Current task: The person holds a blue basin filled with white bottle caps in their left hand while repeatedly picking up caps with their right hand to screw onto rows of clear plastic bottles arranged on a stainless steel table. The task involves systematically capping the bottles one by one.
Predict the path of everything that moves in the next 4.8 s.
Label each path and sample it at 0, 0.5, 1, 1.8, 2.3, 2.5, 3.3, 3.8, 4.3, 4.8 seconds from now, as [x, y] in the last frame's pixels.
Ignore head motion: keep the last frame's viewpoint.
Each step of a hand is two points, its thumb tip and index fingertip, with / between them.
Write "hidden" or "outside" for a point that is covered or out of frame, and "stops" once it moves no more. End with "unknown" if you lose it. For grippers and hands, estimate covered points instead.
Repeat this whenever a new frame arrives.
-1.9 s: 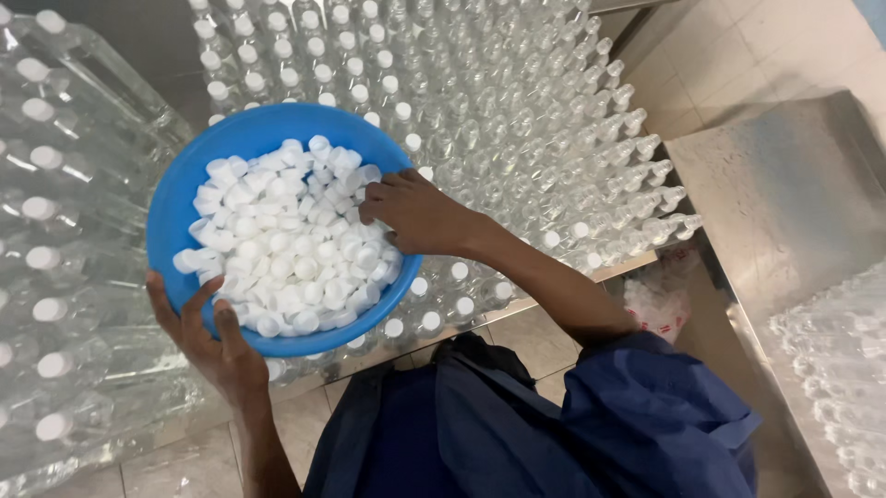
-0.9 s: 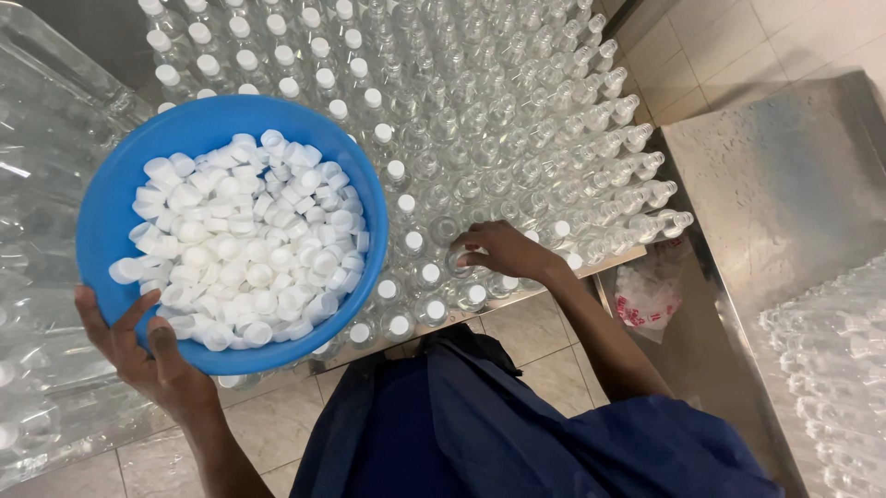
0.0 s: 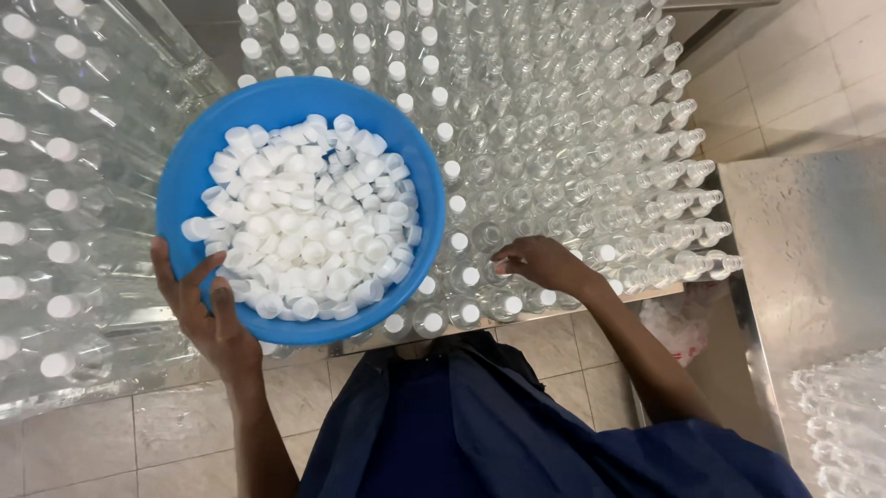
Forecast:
white bottle cap: hidden hidden [476, 190] [558, 222] [556, 227] stops
white bottle cap: hidden hidden hidden hidden hidden hidden hidden [430, 194] [526, 214] [522, 228]
right hand: [497, 268]/[493, 263] [398, 223]/[386, 222] [474, 198]/[464, 179] [553, 226]/[547, 213] [560, 226]/[542, 226] [559, 226]/[540, 224] [397, 166]/[383, 169] [422, 215]/[409, 200] [514, 224]/[509, 207] [517, 233]/[506, 225]

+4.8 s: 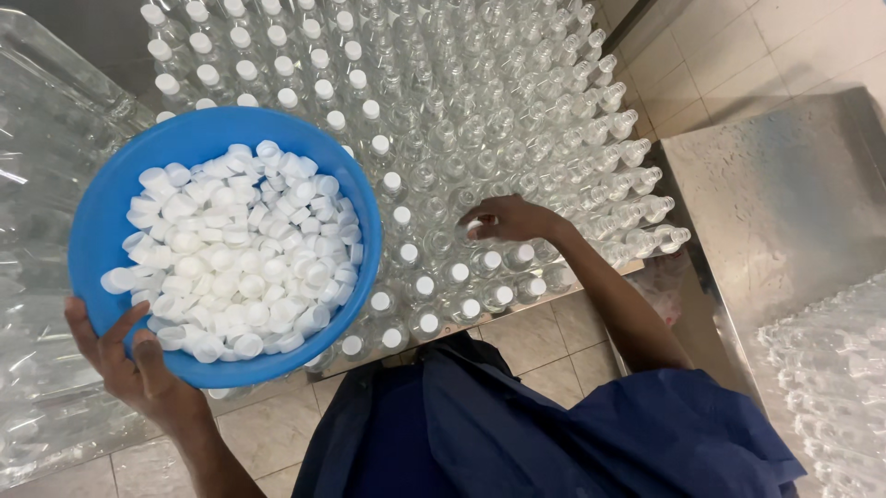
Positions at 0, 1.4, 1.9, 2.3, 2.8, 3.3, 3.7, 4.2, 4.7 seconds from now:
white bottle cap: hidden hidden [331, 220] [444, 234] [439, 238] [439, 241] [440, 240] hidden hidden
right hand: [470, 234]/[460, 227] [347, 219]/[340, 214] [341, 228]/[332, 214] [445, 249]/[437, 229] [435, 245]/[433, 240] [438, 245]/[431, 244] [434, 241]/[429, 239] [315, 253]/[323, 243] [307, 279]/[305, 248]

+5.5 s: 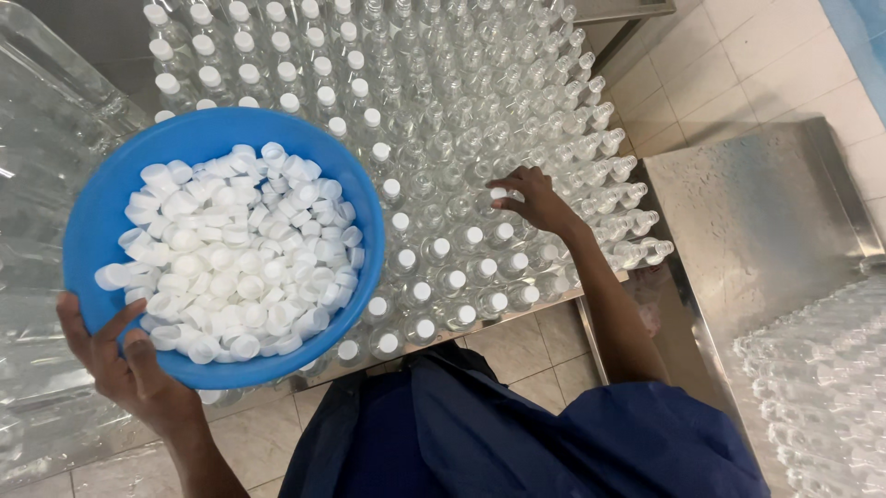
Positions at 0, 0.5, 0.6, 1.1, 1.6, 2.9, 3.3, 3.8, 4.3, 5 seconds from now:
right hand: [495, 205]/[487, 188] [497, 205]/[483, 190] [493, 194]/[485, 193] [491, 199]/[481, 200] [491, 198]/[483, 198] [495, 199]/[484, 195] [490, 197]/[483, 197] [474, 185]/[477, 175] [305, 198]/[288, 184] [461, 207]/[457, 191]

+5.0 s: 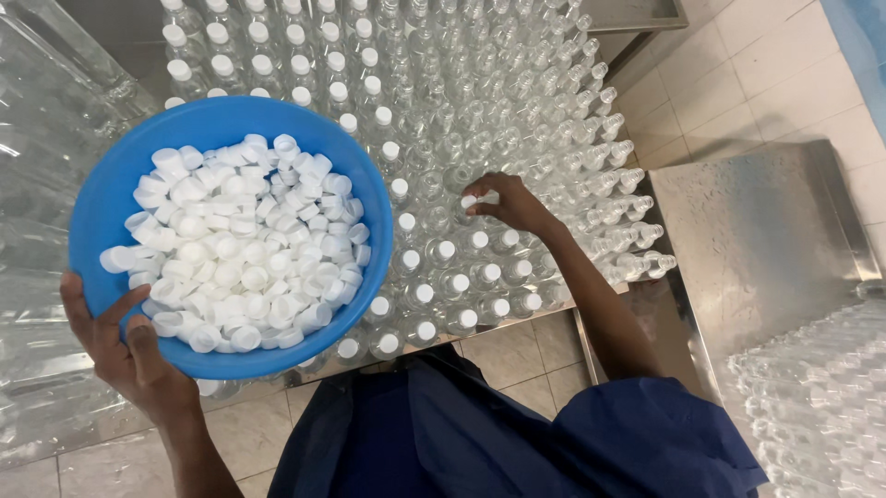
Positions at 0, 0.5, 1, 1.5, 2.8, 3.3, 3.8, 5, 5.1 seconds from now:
white bottle cap: hidden hidden hidden hidden hidden hidden hidden [373, 194] [441, 165]
right hand: [467, 213]/[464, 196] [467, 207]/[458, 204] [466, 205]/[459, 203] [398, 185]/[393, 172] [436, 223]/[431, 206] [435, 218]/[426, 215] [438, 215]/[427, 216] [373, 210]/[367, 189] [435, 183]/[433, 158]

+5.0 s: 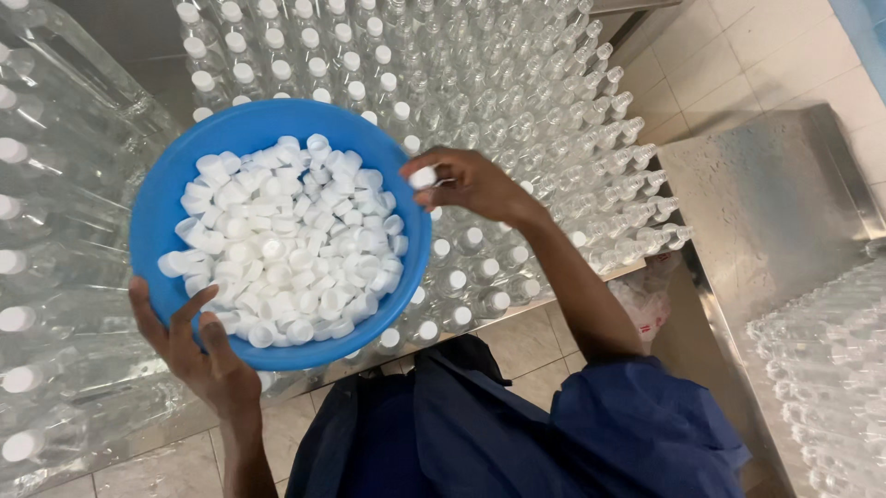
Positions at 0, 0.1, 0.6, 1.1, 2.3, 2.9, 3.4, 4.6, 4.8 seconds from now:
blue basin of white caps: [280, 234] [279, 233] [269, 239] [262, 246] [285, 236] [280, 234] [278, 238] [285, 236] [286, 235]
white bottle cap: [422, 177] [479, 147] [511, 155] [505, 162] [510, 156] stops
white bottle cap: hidden hidden hidden hidden hidden [475, 132] [482, 155] stops
left hand: [203, 317]/[216, 292] [203, 317]/[216, 296] [199, 320]/[199, 295] [190, 332]/[189, 302] [199, 317]/[207, 287] [199, 318]/[204, 294] [199, 319]/[202, 296] [195, 317]/[204, 289] [200, 317]/[204, 286]
right hand: [414, 196]/[404, 177] [469, 167]/[464, 143] [507, 171]/[501, 149] [503, 160]/[491, 163] [363, 182]/[365, 187] [476, 144]/[461, 126] [476, 156]/[471, 157] [381, 169]/[376, 161] [328, 171]/[325, 152]

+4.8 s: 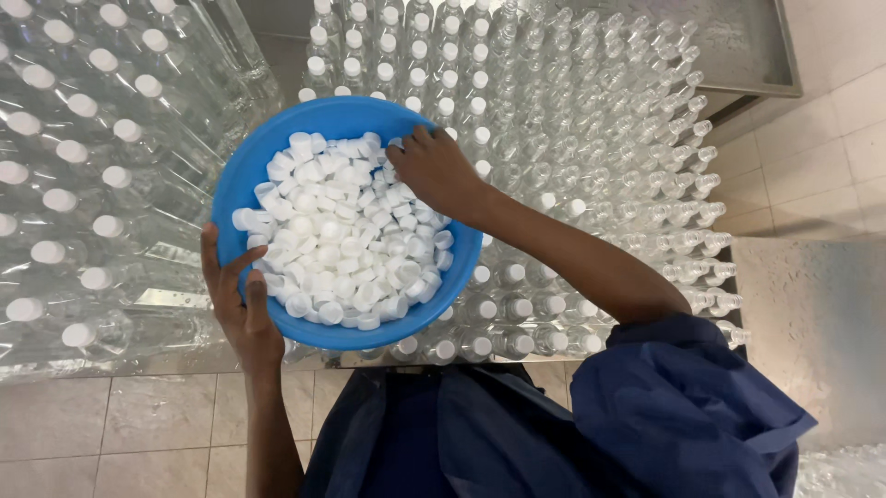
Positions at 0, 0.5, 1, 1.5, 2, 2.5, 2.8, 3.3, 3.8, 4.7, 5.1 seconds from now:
white bottle cap: hidden [523, 156] [516, 201] [513, 205] [515, 202] [515, 202] [515, 202] [515, 202] [515, 202] [515, 202] hidden
white bottle cap: hidden hidden hidden hidden hidden hidden [472, 120] [577, 169] [573, 170] [571, 164] [576, 170]
right hand: [400, 174]/[404, 156] [517, 165]/[515, 148] [509, 194]/[508, 198] [507, 201]/[500, 202] [495, 169]/[493, 159] [398, 161]/[383, 158] [477, 132]/[458, 109] [567, 175]/[566, 164] [564, 168]/[558, 169] [562, 168]/[564, 160] [411, 190]/[395, 181]

